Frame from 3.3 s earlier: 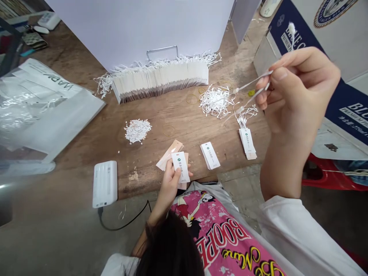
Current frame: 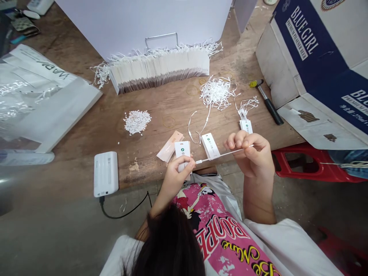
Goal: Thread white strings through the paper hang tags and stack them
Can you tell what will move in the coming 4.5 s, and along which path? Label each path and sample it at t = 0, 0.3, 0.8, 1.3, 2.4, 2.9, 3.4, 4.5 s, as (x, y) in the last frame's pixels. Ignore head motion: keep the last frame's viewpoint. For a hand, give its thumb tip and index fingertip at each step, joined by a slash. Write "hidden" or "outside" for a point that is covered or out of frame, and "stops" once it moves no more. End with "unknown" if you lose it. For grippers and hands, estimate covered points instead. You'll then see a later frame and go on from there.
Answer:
white and tan hang tag pair: (183, 153) (182, 157) (192, 163) hidden (197, 167) (197, 170) (199, 171) (215, 166)
white tag string: (219, 156) (215, 158) (198, 161) (206, 163) (209, 163) (208, 160) (208, 159) (222, 160)
left hand: (194, 161)/(194, 168) (183, 158)/(178, 144) (193, 166)/(199, 158) (199, 171)/(209, 165) (204, 166)/(203, 169) (204, 170)/(203, 170) (203, 172)/(201, 176) (216, 170)/(215, 169)
right hand: (244, 150)/(245, 149) (244, 156)/(243, 158) (199, 161)/(200, 165) (206, 165)/(204, 162) (211, 166)/(213, 165) (208, 166)/(207, 166) (210, 167)/(209, 170) (220, 165)/(222, 166)

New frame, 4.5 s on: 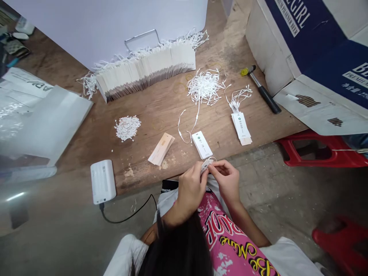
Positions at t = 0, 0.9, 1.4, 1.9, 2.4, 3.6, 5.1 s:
white and tan hang tag pair: (206, 166) (243, 134) (241, 128) stops
white tag string: (211, 159) (245, 109) (235, 107) hidden hidden hidden hidden
white tag string: (197, 117) (197, 117) (197, 117) (195, 121) (222, 95) hidden (213, 166)
white printed hang tag: (202, 145) (202, 145) (202, 145) (202, 145) (202, 145) (192, 161) (191, 163)
tan paper hang tag: (162, 149) (162, 149) (162, 149) (162, 149) (163, 148) (193, 179) (191, 153)
left hand: (206, 171)/(206, 169) (245, 140)/(247, 143) (252, 148)/(259, 152) (176, 141)/(176, 138) (158, 146)/(158, 145) (188, 156)/(188, 151) (199, 177)/(201, 181)
right hand: (209, 166)/(212, 166) (242, 101)/(245, 102) (230, 102)/(233, 101) (201, 115)/(197, 117) (219, 83)/(220, 82) (200, 180)/(192, 175) (237, 162)/(233, 156)

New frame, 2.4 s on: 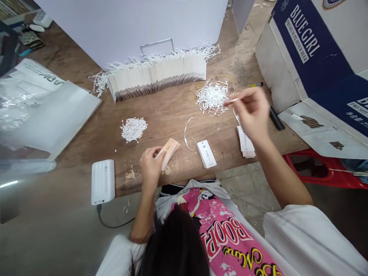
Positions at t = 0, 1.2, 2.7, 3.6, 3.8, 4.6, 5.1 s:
white tag string: (235, 110) hidden (220, 178) (233, 191) (200, 172) (203, 174) (207, 176)
white printed hang tag: (207, 154) (197, 169) (196, 172) (179, 165) (186, 167) (196, 174) (201, 177)
tan paper hang tag: (168, 153) (197, 188) (198, 162) (182, 156) (189, 159) (200, 170) hidden
left hand: (163, 151)/(163, 149) (195, 165)/(194, 159) (206, 188)/(207, 192) (189, 178)/(188, 182) (196, 182)/(195, 185) (194, 181)/(198, 165) (198, 184)/(207, 179)
right hand: (234, 99)/(234, 99) (204, 190)/(199, 186) (246, 178)/(243, 172) (301, 211)/(285, 211) (235, 185)/(230, 170) (206, 177)/(206, 181) (207, 178)/(207, 184)

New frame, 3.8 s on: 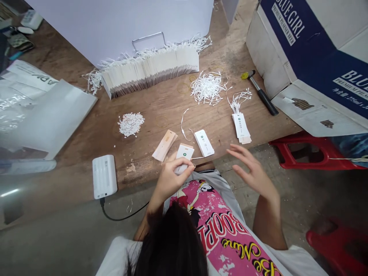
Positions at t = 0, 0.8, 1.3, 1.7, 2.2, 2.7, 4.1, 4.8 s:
white tag string: (197, 158) (201, 159) (205, 160) (208, 161) (207, 163) (193, 170) (222, 163) (247, 107)
white printed hang tag: (184, 156) (195, 161) (200, 164) (195, 163) (189, 162) (187, 166) (207, 164) (245, 133)
tan paper hang tag: (186, 146) (197, 156) hidden hidden hidden hidden hidden (246, 148)
left hand: (194, 165)/(193, 169) (192, 166)/(195, 151) (196, 168)/(204, 162) (194, 172)/(204, 169) (188, 164)/(192, 160) (196, 167)/(194, 165) (213, 166)/(213, 165) (248, 142)/(249, 143)
right hand: (232, 166)/(226, 153) (203, 160)/(204, 164) (204, 160)/(205, 167) (204, 168)/(202, 166) (225, 171)/(226, 169) (196, 175)/(197, 175) (230, 168)/(229, 168) (250, 96)/(250, 97)

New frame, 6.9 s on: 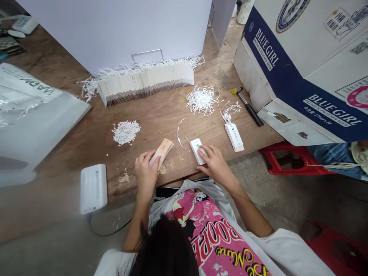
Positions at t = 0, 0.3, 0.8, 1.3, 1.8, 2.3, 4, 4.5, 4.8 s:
white tag string: (178, 131) (178, 131) (178, 131) (178, 131) (176, 131) (192, 160) (214, 194) (207, 184) (204, 179)
white printed hang tag: (198, 150) (200, 152) (201, 151) (181, 163) (160, 163) (162, 151) (173, 154) (176, 159) (179, 162)
tan paper hang tag: (162, 153) (162, 153) (159, 154) (182, 178) (164, 177) (158, 139) hidden hidden hidden
left hand: (158, 156)/(157, 152) (157, 156)/(156, 153) (159, 158)/(155, 157) (180, 160)/(176, 152) (160, 160)/(153, 153) (169, 159)/(176, 152) (184, 165)/(185, 163) unknown
right hand: (199, 165)/(196, 151) (207, 167)/(201, 160) (210, 162)/(201, 158) (182, 185)/(178, 175) (179, 139)/(178, 139) (188, 153)/(189, 161) outside/(284, 256) unknown

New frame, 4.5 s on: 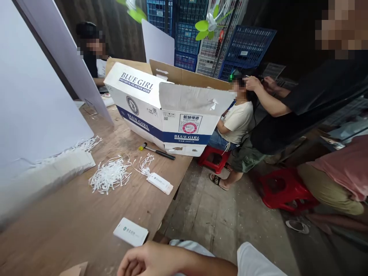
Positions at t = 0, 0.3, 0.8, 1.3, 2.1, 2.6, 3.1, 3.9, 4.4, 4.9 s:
white tag string: outside outside outside outside outside (102, 275) outside outside outside outside

